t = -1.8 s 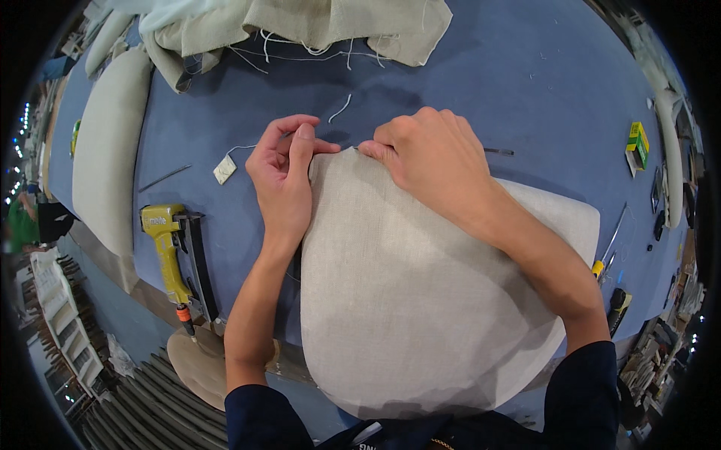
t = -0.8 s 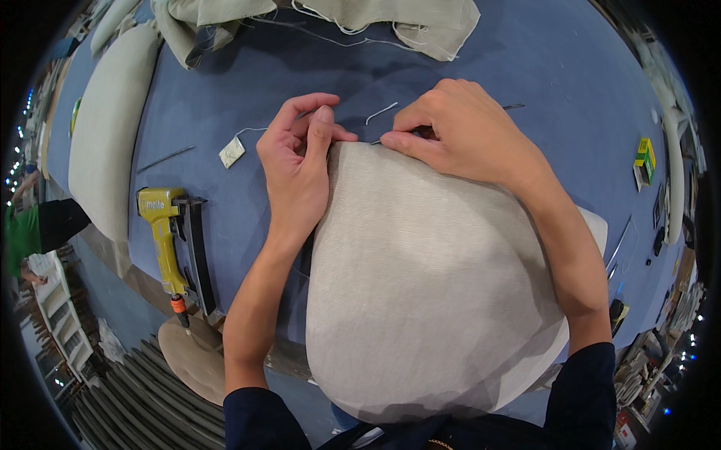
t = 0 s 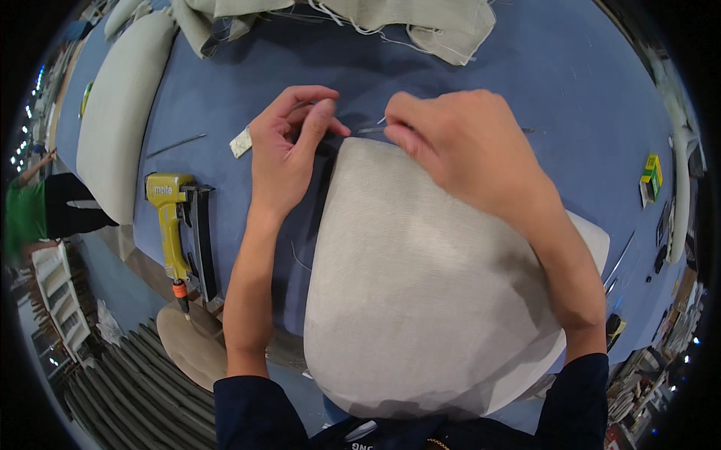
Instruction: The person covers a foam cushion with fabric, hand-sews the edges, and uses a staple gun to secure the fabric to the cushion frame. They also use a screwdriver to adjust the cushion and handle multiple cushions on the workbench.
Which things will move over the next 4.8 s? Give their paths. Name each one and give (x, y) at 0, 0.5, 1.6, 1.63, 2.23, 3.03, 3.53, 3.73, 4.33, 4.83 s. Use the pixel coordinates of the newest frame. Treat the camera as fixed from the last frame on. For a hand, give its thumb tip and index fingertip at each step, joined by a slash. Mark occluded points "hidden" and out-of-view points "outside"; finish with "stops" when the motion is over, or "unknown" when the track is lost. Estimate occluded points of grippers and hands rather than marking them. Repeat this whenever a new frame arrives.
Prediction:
beige fabric-covered seat cushion: (428, 281) (421, 285) (436, 288) (436, 290) (414, 273) (540, 298) (489, 281) (471, 287) (434, 280) (434, 273)
long metal upholstery needle: (445, 130) (437, 112) (437, 140) (433, 138) (327, 100) (660, 234) (631, 233) (621, 231) (491, 131) (448, 123)
left hand: (332, 103)/(338, 99) (350, 100)/(357, 104) (308, 95)/(339, 109) (303, 98)/(333, 108) (268, 116)/(290, 119) (589, 265)/(590, 238) (577, 310)/(574, 295) (577, 308)/(572, 297) (599, 303)/(603, 296) (590, 310)/(596, 301)
right hand: (398, 135)/(414, 138) (395, 146)/(394, 148) (382, 162)/(391, 169) (372, 164)/(381, 171) (297, 147)/(297, 147) (664, 213)/(658, 208) (604, 231)/(606, 229) (598, 233)/(600, 233) (438, 137)/(441, 133) (385, 139)/(389, 133)

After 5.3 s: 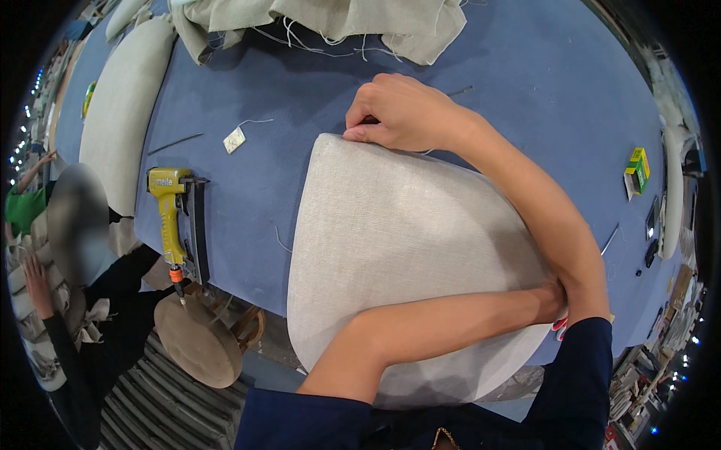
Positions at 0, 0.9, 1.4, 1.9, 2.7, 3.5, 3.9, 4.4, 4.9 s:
beige fabric-covered seat cushion: (415, 268) (413, 268) (409, 266) (412, 265) (413, 265) (441, 318) (439, 328) (439, 315) (629, 391)
long metal upholstery needle: (406, 112) (421, 121) (428, 123) (426, 124) (448, 123) (479, 105) stops
left hand: (567, 305)/(573, 300) (572, 305)/(574, 301) (583, 298)/(587, 300) (573, 263)/(590, 272) (582, 296)/(584, 291) (474, 286)/(496, 257) (351, 343)/(309, 321) (313, 374)/(287, 329) outside
right hand: (349, 135)/(357, 133) (364, 134)/(368, 132) (374, 130)/(380, 127) (375, 137)/(375, 133) (391, 114)/(400, 114) (417, 363)/(424, 348) (382, 383)/(380, 371) (469, 363)/(484, 341) (650, 341)/(655, 286)

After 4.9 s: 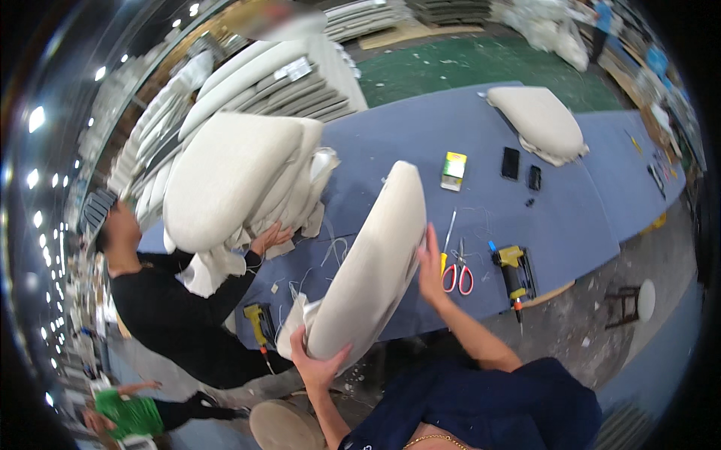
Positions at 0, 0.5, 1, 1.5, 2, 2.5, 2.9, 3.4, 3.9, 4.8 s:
beige fabric-covered seat cushion: (370, 270) (337, 316) (320, 349) (346, 327) (331, 320) (319, 345) (336, 345) (330, 345) (322, 329) (330, 311)
yellow and blue screwdriver: (445, 252) (445, 252) (445, 252) (445, 252) (446, 256) (425, 210) (308, 178) (291, 181) (320, 152) (307, 202)
left hand: (349, 345)/(305, 325) (336, 370)/(288, 344) (342, 388)/(291, 375) (361, 324)/(353, 296) (342, 306)/(326, 285) (321, 319)/(293, 294) (341, 309)/(287, 269) (336, 311)/(287, 266) (318, 310)/(295, 282) (309, 305)/(282, 286)
right hand: (418, 247)/(427, 226) (327, 333)/(303, 304) (333, 358)/(303, 330) (366, 274)/(337, 272) (444, 273)/(444, 257) (425, 215)/(426, 206) (299, 165)/(289, 173) (281, 187)/(274, 187) (300, 161)/(290, 162) (295, 211)/(290, 215)

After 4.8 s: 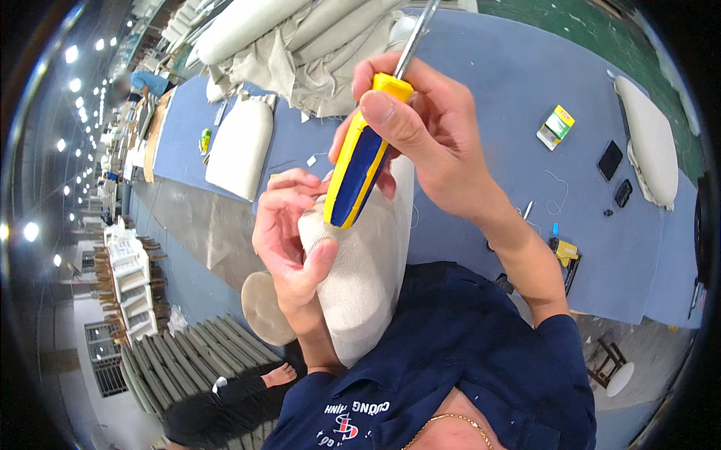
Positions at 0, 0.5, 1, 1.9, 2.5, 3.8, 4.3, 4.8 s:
beige fabric-covered seat cushion: (363, 259) (362, 216) (354, 179) (354, 137) (438, 118) (493, 61) (499, 70) (499, 70)
yellow and blue screwdriver: (392, 88) (536, 215) (542, 206) stops
left hand: (336, 242)/(306, 197) (357, 227)/(319, 154) (325, 283)/(299, 255) (300, 123)/(291, 96) (352, 169)/(284, 110) (348, 72)/(344, 45) (352, 242)/(351, 229) (406, 208)/(404, 167)
right hand: (365, 96)/(352, 99) (529, 212)/(535, 210) (458, 216)/(464, 206) (385, 217)/(382, 219) (446, 189)/(426, 185) (603, 157)/(603, 144) (477, 300)/(475, 308) (478, 315)/(471, 318)

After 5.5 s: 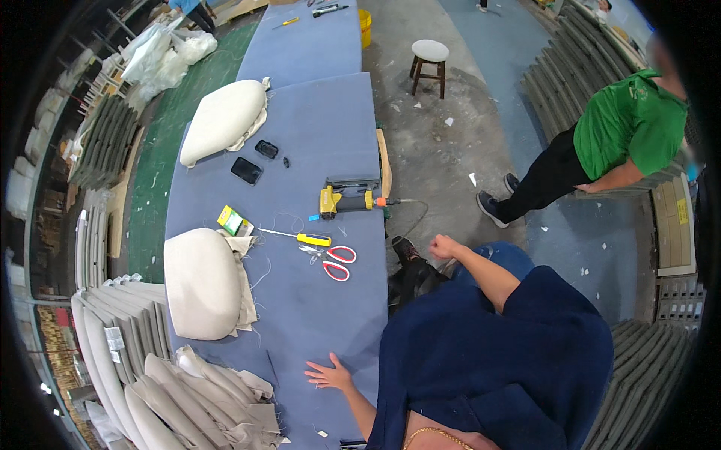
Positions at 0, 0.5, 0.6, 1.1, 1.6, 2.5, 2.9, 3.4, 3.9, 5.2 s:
beige fabric-covered seat cushion: (205, 283) (205, 283) (205, 283) (205, 283) (205, 283) (205, 283) (194, 293) (194, 302) stops
yellow staple gun with black grip: (349, 199) (345, 202) (342, 201) (334, 181) stops
left hand: (331, 352)/(305, 362) (374, 338)/(348, 349) (384, 328)/(359, 343) (390, 308)/(363, 338) (355, 294)/(348, 336) (323, 305)/(288, 339) (327, 309)/(292, 342) (282, 343)/(278, 344) unknown
right hand: (431, 249)/(435, 255) (361, 218)/(355, 200) (357, 221)/(351, 206) (347, 200)/(342, 186) (392, 216)/(371, 200) (250, 275)/(257, 271) (222, 302)/(237, 308) (317, 258)/(328, 258) (342, 232)/(362, 241) (357, 238)/(363, 233)

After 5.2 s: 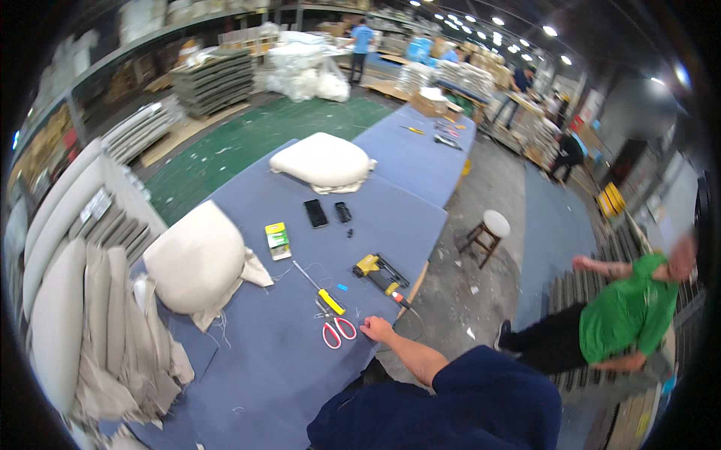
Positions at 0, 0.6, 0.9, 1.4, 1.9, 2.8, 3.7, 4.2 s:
beige cushion with loose fabric edges: (59, 326) (59, 326) (53, 316) hidden hidden (67, 323) (132, 350) (193, 364)
left hand: outside (180, 335)/(195, 341) (70, 368)/(52, 357) (243, 307)/(211, 278) (280, 278)/(252, 251) unknown
right hand: (360, 328)/(366, 328) (369, 328)/(376, 329) (351, 329)/(355, 330) (353, 333)/(356, 331) (348, 334)/(351, 329) (360, 334)/(370, 330) (355, 333)/(362, 317) (259, 270)/(248, 256)

